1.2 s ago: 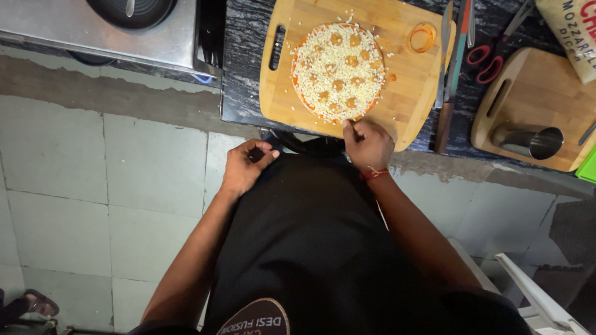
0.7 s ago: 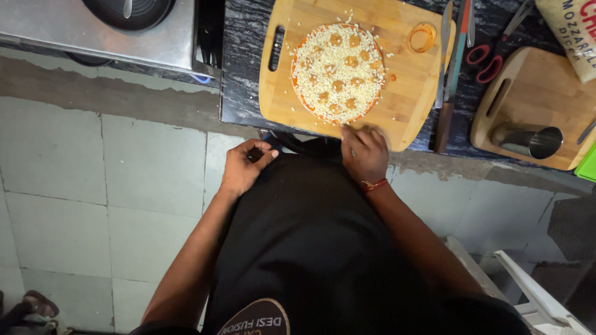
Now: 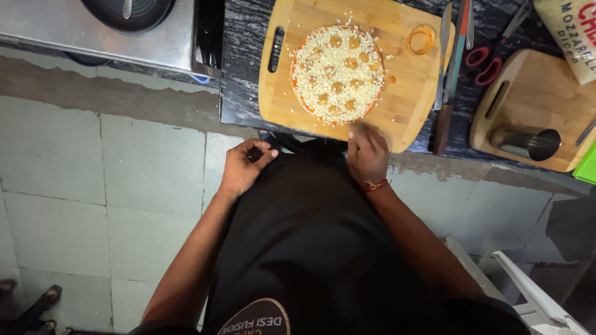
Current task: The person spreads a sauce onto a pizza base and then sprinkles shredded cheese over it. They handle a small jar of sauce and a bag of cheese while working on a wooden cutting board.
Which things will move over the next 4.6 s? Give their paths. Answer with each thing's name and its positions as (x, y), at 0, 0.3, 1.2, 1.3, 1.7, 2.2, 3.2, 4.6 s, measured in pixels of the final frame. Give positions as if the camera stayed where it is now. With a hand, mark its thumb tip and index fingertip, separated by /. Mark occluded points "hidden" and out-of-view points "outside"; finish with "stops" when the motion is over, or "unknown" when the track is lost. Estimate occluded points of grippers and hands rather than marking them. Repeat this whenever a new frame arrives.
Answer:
left hand: (275, 154)/(268, 149) (275, 154)/(268, 148) (274, 155)/(267, 149) (274, 155)/(268, 149) (274, 155)/(267, 149) (267, 153)/(261, 149) (266, 149)/(262, 146) (265, 145)/(260, 142)
right hand: (353, 134)/(350, 125) (350, 133)/(347, 124) (358, 134)/(355, 127) (359, 133)/(357, 126) (359, 132)/(358, 124) (372, 128)/(372, 120) (391, 113)/(389, 102) (390, 95)/(393, 79)

